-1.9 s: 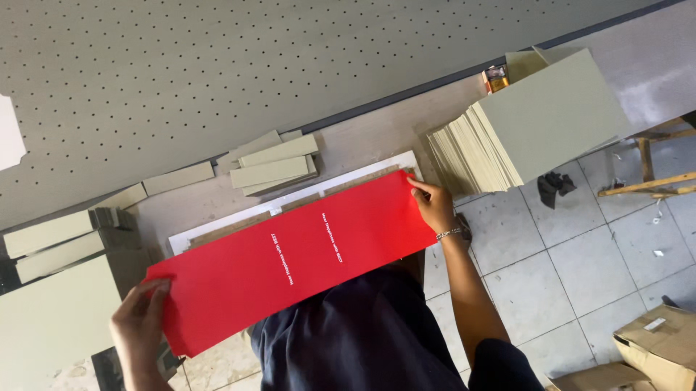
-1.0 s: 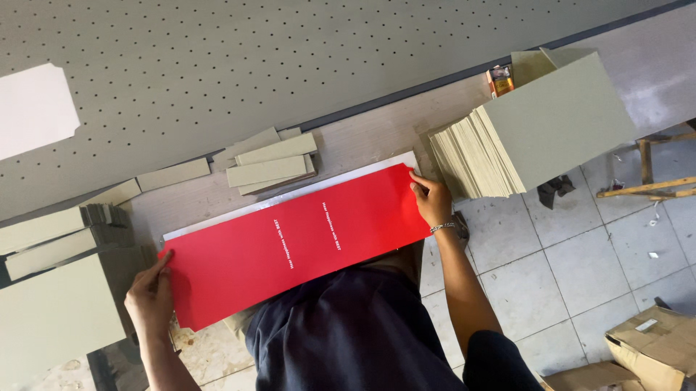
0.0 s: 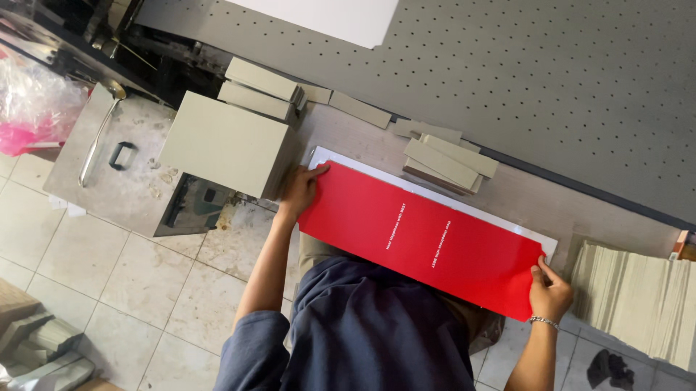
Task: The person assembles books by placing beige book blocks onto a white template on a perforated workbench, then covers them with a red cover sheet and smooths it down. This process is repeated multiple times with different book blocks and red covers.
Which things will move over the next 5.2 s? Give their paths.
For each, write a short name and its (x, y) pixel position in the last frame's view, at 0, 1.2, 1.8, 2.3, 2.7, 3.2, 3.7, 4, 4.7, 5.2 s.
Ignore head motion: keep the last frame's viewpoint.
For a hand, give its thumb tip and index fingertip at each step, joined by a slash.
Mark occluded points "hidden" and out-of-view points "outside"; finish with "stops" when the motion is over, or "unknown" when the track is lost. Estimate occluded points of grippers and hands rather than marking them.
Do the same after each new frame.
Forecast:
red cover sheet: (420, 237) (436, 231) (428, 230) (439, 228) (432, 233) (429, 240) (448, 217) (450, 208) (394, 24) (532, 79)
left hand: (313, 183)/(328, 170) (347, 180)/(337, 154) (473, 270)/(486, 242) (360, 183)/(347, 156) (356, 183)/(346, 158) (398, 260)/(419, 264) (336, 179)/(340, 178) (328, 172)/(327, 162) outside (329, 106)/(323, 73)
right hand: (533, 267)/(542, 259) (363, 224)/(382, 194) (498, 237)/(533, 223) (369, 218)/(383, 191) (490, 234)/(521, 219) (420, 277)/(419, 248) (553, 269)/(559, 261) (561, 262)/(576, 254) (550, 85)/(552, 91) (533, 77)/(538, 73)

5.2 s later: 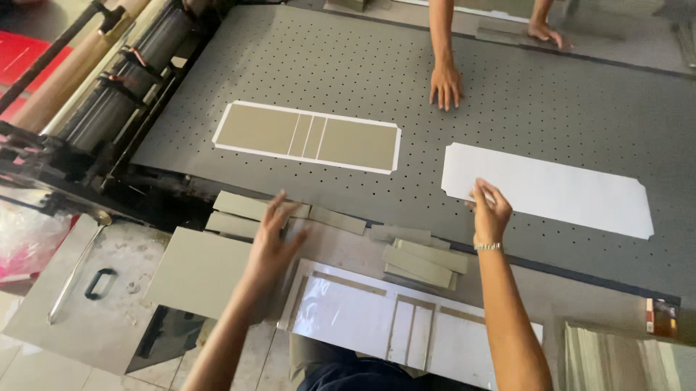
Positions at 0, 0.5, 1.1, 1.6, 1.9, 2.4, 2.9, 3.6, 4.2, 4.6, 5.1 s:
large grey cardboard panel: outside outside outside (540, 377) (483, 365) (479, 355) (476, 352) (478, 358) (474, 355) (480, 357) (486, 364)
large grey cardboard panel: (199, 272) (199, 272) (199, 272) (199, 272) (199, 272) (199, 272) (208, 275) (328, 310) (340, 326) (346, 316) (352, 323)
narrow cardboard spine strip: (433, 255) (433, 255) (433, 255) (433, 255) (433, 255) (433, 255) (433, 255) (433, 255) (433, 255) (433, 255) (421, 245)
left hand: (308, 231)/(301, 204) (342, 339)/(332, 339) (343, 335)/(336, 319) (351, 346)/(347, 327) (355, 349)/(349, 328) (356, 348)/(350, 328) (224, 343)/(213, 291) (316, 349)/(344, 333) (341, 362)/(355, 348) (360, 354)/(357, 335) (378, 263)/(388, 245)
right hand: (475, 186)/(478, 181) (477, 355)/(475, 355) outside outside outside/(462, 380) (470, 388)/(454, 368) (457, 390)/(451, 367) outside/(454, 371) outside/(450, 368) (450, 365)/(459, 361) (445, 272)/(445, 247)

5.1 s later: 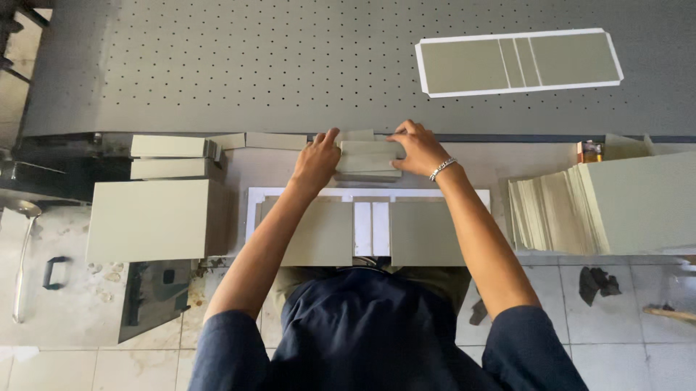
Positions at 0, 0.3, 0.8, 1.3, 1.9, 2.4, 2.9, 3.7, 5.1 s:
narrow cardboard spine strip: (368, 148) (357, 144) (349, 196) (360, 232) (363, 230) (365, 230) (364, 229) (364, 233) (365, 237)
narrow cardboard spine strip: (368, 162) (382, 153) (373, 168) (403, 224) (383, 230) (383, 230) (382, 229) (384, 236) (384, 236)
left hand: (330, 175)/(334, 155) (327, 170)/(326, 153) (339, 234)/(329, 217) (365, 269)/(360, 241) (374, 261)/(366, 235) (364, 251)/(367, 225) (366, 250)/(368, 224) (363, 226)/(368, 213) (327, 225)/(284, 190)
right hand: (394, 166)/(390, 143) (401, 159)/(398, 147) (388, 182)/(389, 160) (403, 250)/(412, 231) (376, 257)/(387, 238) (378, 240)/(387, 216) (375, 241)/(381, 207) (381, 227)/(380, 206) (411, 224)/(456, 191)

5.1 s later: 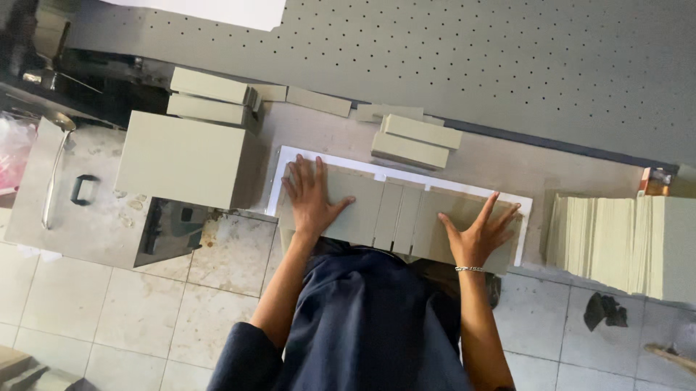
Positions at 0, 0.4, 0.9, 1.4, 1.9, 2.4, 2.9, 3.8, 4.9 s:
red cover sheet: (201, 9) (201, 9) (201, 9) outside (295, 72) outside (491, 244) (480, 233) (396, 218)
left hand: (353, 201)/(317, 156) (348, 178)/(319, 145) (339, 174)/(314, 145) (333, 176)/(311, 147) (317, 113)/(312, 90) (262, 114)/(240, 82) (282, 187)/(288, 176) (282, 180)/(287, 170) (284, 177)/(296, 163)
right hand: (441, 217)/(498, 193) (461, 131)/(504, 101) (341, 79)/(329, 38) (348, 44)/(325, 30) (417, 94)/(403, 105) outside (523, 235)/(521, 220) (519, 235)/(522, 222) (517, 231)/(521, 220)

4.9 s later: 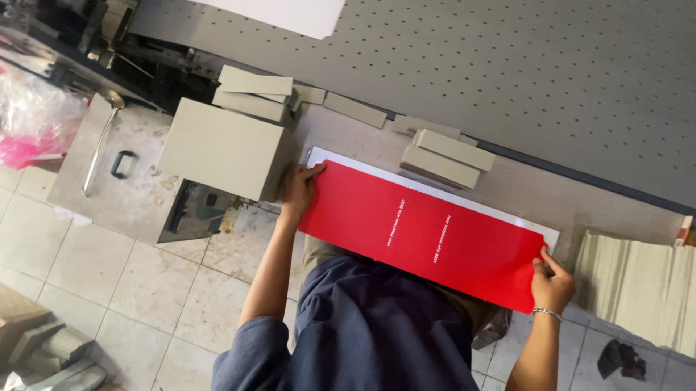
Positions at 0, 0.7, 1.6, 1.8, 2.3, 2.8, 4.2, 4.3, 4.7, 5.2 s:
large grey cardboard panel: hidden hidden hidden hidden hidden hidden (520, 239) (532, 236) (454, 91) (576, 86)
large grey cardboard panel: hidden hidden hidden hidden hidden hidden (365, 186) (361, 178) (265, 2) (421, 47)
narrow cardboard spine strip: hidden hidden hidden hidden hidden hidden (433, 208) (435, 198) (348, 40) (500, 67)
narrow cardboard spine strip: hidden hidden hidden hidden hidden hidden (454, 215) (457, 206) (373, 53) (515, 72)
red cover sheet: (420, 230) (420, 236) (428, 232) (426, 229) (429, 230) (427, 236) (446, 207) (447, 202) (360, 47) (507, 70)
left hand: (311, 176)/(325, 163) (326, 185)/(324, 167) (422, 226)/(422, 194) (461, 252)/(472, 224) (362, 183)/(351, 158) (363, 190)/(356, 163) (312, 175)/(309, 161) (311, 161)/(301, 152) outside (270, 75)/(250, 46)
right hand: (538, 261)/(544, 250) (537, 261)/(549, 253) (499, 236)/(536, 223) (500, 236)/(537, 221) (360, 217)/(375, 189) (504, 240)/(528, 224) (565, 263)/(583, 252) (582, 251)/(597, 242) (520, 102)/(521, 106) (450, 37)/(453, 33)

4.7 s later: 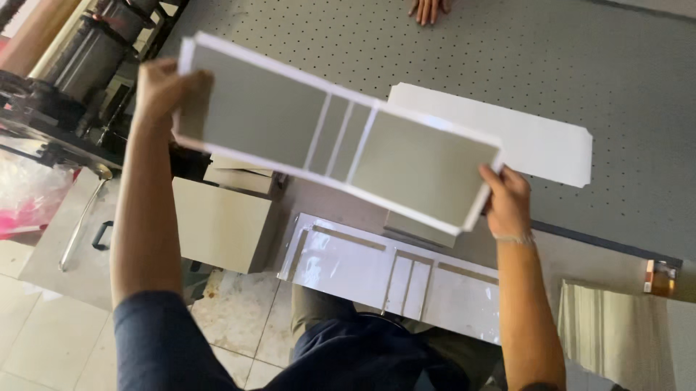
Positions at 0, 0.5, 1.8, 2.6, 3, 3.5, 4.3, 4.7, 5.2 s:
large grey cardboard panel: (422, 168) (519, 167) stops
large grey cardboard panel: (257, 106) (390, 136) stops
narrow cardboard spine strip: (328, 136) (456, 155) stops
narrow cardboard spine strip: (350, 142) (469, 156) stops
red cover sheet: (339, 139) (462, 155) stops
large grey cardboard panel: (683, 345) hidden outside (476, 315) (471, 305) (481, 305) stops
large grey cardboard panel: (215, 225) (215, 225) (215, 225) (215, 225) (215, 225) (218, 220) (336, 268) (345, 270) (345, 265)
left hand: (206, 81)/(197, 70) (259, 152)/(241, 128) (354, 291)/(350, 278) (358, 295)/(358, 281) (358, 292)/(358, 274) (224, 282)/(231, 236) (342, 310)/(354, 297) (347, 304)/(360, 304) (347, 302)/(360, 299)
right hand: (481, 168)/(483, 171) (416, 117)/(418, 112) outside (475, 352)/(455, 335) (463, 336)/(447, 323) (462, 338)/(450, 323) (459, 337)/(447, 322) (461, 334)/(445, 320) (451, 339)/(447, 322)

